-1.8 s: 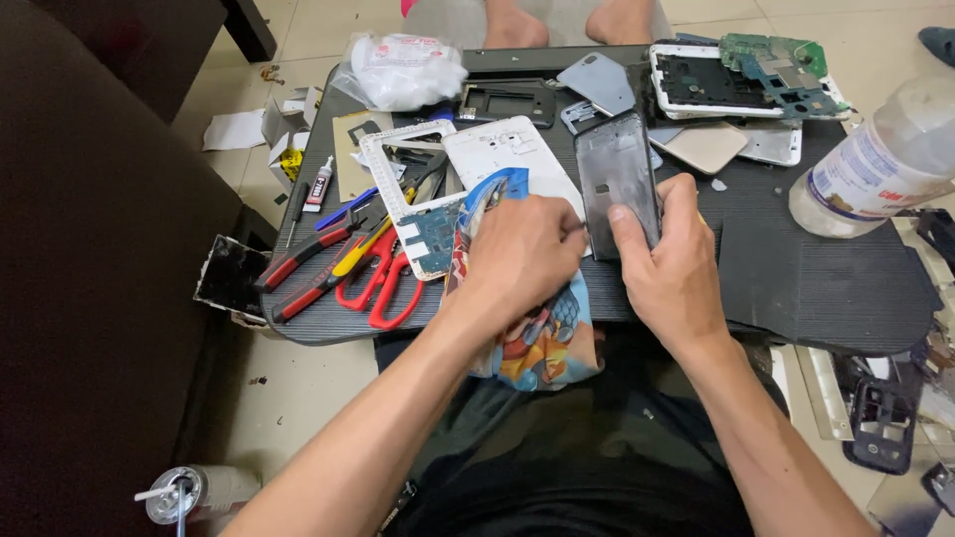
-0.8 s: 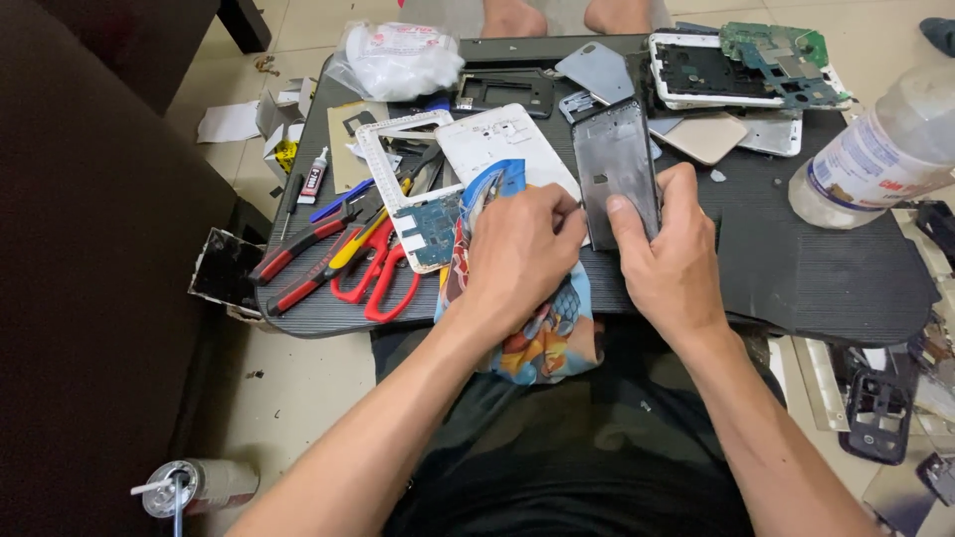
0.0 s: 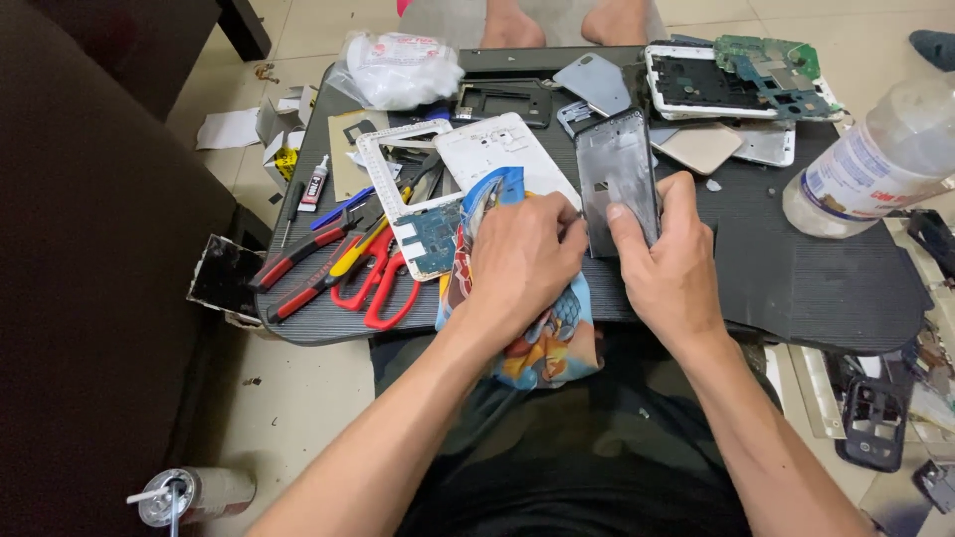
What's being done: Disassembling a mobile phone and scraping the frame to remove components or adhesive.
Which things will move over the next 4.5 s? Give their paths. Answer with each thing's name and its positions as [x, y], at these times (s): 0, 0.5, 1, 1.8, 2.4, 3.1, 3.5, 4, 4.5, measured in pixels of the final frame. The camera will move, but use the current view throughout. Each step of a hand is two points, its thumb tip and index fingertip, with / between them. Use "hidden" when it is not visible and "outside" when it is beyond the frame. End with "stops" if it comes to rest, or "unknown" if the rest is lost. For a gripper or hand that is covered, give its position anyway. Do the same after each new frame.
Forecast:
dark phone screen panel: [616, 179] [615, 175] [623, 169] [621, 168] [620, 158] [641, 160] stops
razor blade: [577, 216] [579, 222] [579, 205] [578, 203] [586, 204] [586, 199] [583, 200] [579, 200] [582, 181]
left hand: [576, 225]/[569, 236] [581, 232]/[571, 239] [576, 218]/[582, 210] [577, 212]/[573, 209] [582, 211]/[584, 206] [586, 211]/[581, 208] [579, 209]/[577, 204] [574, 208]/[573, 210] [580, 186]/[579, 183]
right hand: [617, 207]/[646, 214] [615, 203]/[647, 210] [621, 204]/[640, 207] [612, 210]/[628, 217] [621, 201]/[631, 204] [631, 204]/[634, 203] [628, 203]/[628, 207] [627, 204]/[631, 208] [629, 201]/[635, 205]

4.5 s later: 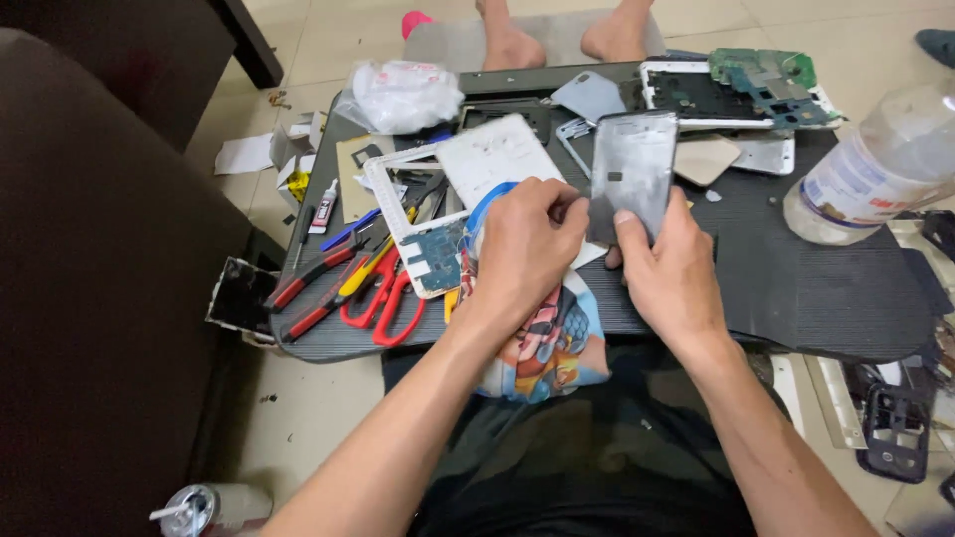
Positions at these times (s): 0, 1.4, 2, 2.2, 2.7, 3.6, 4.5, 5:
razor blade: [580, 200] [581, 217] [582, 210] [583, 219] [583, 217] [584, 214] [584, 221] [582, 212]
left hand: [578, 205]/[578, 201] [577, 226]/[576, 227] [580, 218]/[577, 219] [580, 228]/[581, 228] [581, 228]/[580, 226] [581, 222]/[581, 226] [578, 229]/[580, 231] [573, 219]/[577, 218]

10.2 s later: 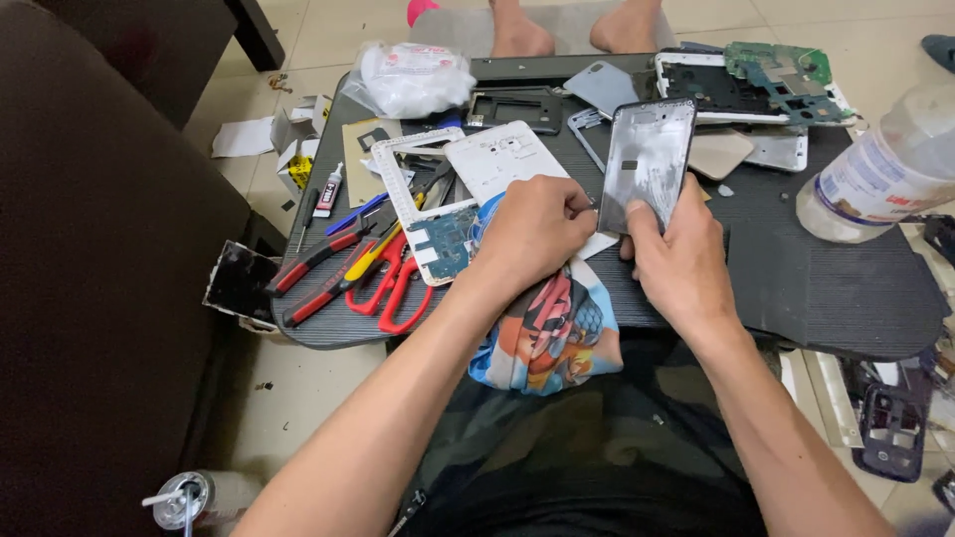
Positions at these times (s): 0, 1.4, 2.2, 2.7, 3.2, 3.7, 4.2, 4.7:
dark phone screen panel: [646, 166] [648, 163] [627, 158] [636, 156] [636, 155] [642, 161] [653, 192] [606, 200]
razor blade: [592, 207] [596, 184] [583, 118] [595, 135] [593, 132] hidden hidden hidden
left hand: [582, 214]/[584, 217] [586, 195]/[586, 194] [577, 124]/[580, 121] [592, 142]/[592, 140] [586, 140]/[586, 140] [587, 148]/[586, 146] [571, 146]/[567, 135] [571, 143]/[577, 132]
right hand: [640, 207]/[640, 210] [641, 203]/[641, 209] [624, 205]/[631, 219] [625, 207]/[628, 228] [625, 206]/[628, 225] [638, 201]/[653, 188] [692, 166]/[708, 131] [594, 234]/[637, 140]

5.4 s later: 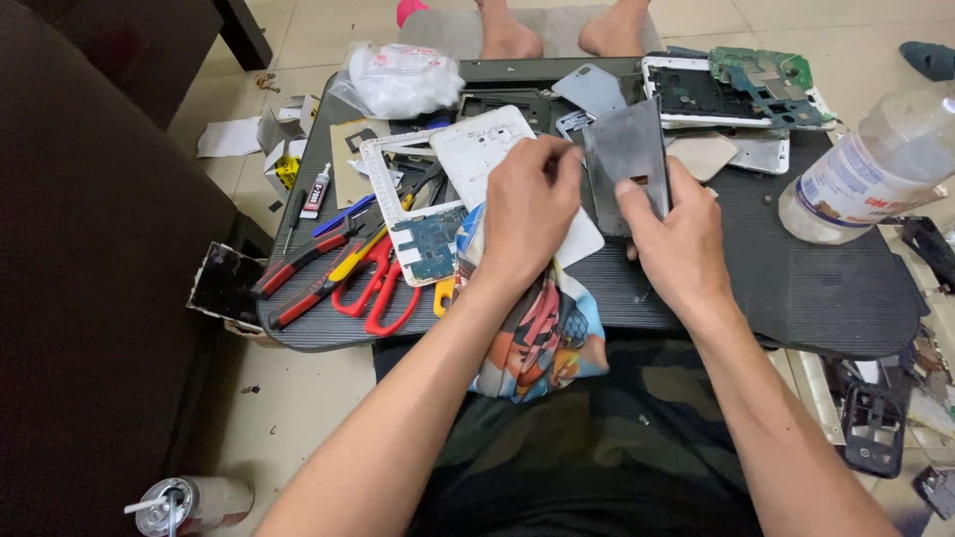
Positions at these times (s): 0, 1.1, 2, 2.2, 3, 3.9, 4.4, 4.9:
dark phone screen panel: [627, 164] [625, 159] [613, 164] [611, 165] [634, 179] [636, 184] [635, 182] [612, 176]
razor blade: [576, 148] [582, 144] [573, 147] [571, 146] [573, 148] [566, 168] [544, 136] [483, 148]
left hand: [568, 154]/[569, 152] [575, 148]/[573, 148] [571, 152]/[569, 154] [570, 152]/[567, 154] [562, 153]/[566, 149] [561, 178]/[563, 171] [542, 147]/[543, 135] [483, 161]/[481, 148]
right hand: [625, 189]/[630, 210] [630, 189]/[639, 228] [622, 192]/[633, 235] [615, 196]/[631, 234] [640, 215]/[660, 200] [635, 210]/[660, 248] [633, 212]/[650, 238] [611, 211]/[629, 238]

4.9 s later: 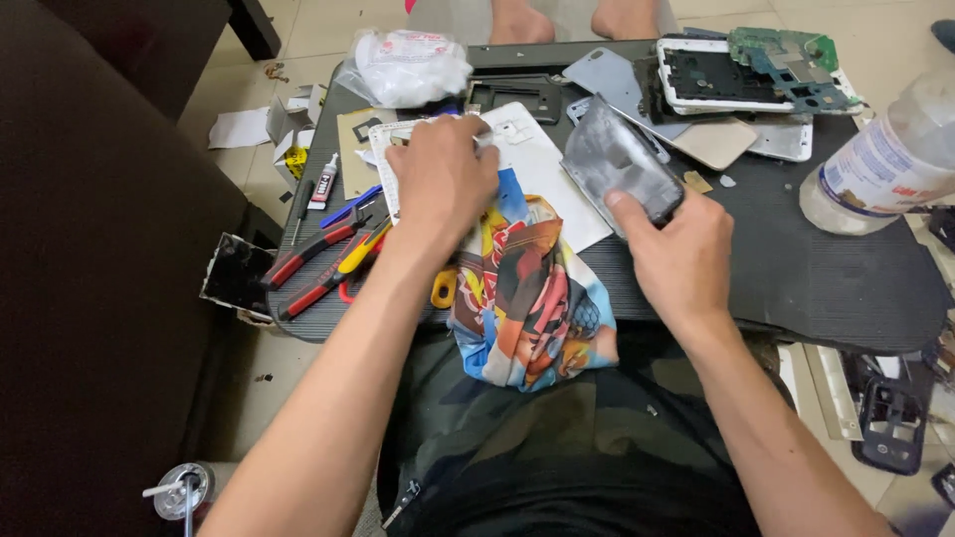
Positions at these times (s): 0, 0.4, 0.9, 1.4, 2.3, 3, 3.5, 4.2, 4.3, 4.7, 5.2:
dark phone screen panel: [621, 164] [627, 155] [631, 157] [647, 152] [664, 150] [657, 153] [675, 150] [636, 170] [633, 170] [628, 173] [625, 173]
razor blade: [486, 137] [539, 159] stops
colorful printed cloth: [530, 291] [530, 291] [549, 292] [565, 289] [581, 306] stops
thin metal pry tool: hidden hidden hidden hidden [465, 146] [441, 152] [635, 183] [575, 170] [564, 167] [563, 179] [564, 184]
left hand: [489, 150]/[486, 137] [531, 202]/[504, 171] [596, 266]/[608, 246] [594, 276]/[555, 243] [429, 152]/[427, 148] [398, 160]/[394, 148] [632, 203]/[623, 223] [552, 162]/[553, 150] [566, 176]/[556, 166] [551, 192]/[543, 184] [552, 194]/[547, 193]
right hand: [620, 200]/[639, 227] [622, 187]/[640, 200] [624, 183]/[638, 205] [630, 177]/[642, 205] [659, 181]/[661, 193] [659, 177]/[659, 195] [672, 171]/[676, 188] [629, 181]/[636, 206] [630, 184]/[632, 212] [622, 192]/[630, 214] [620, 196]/[638, 221]

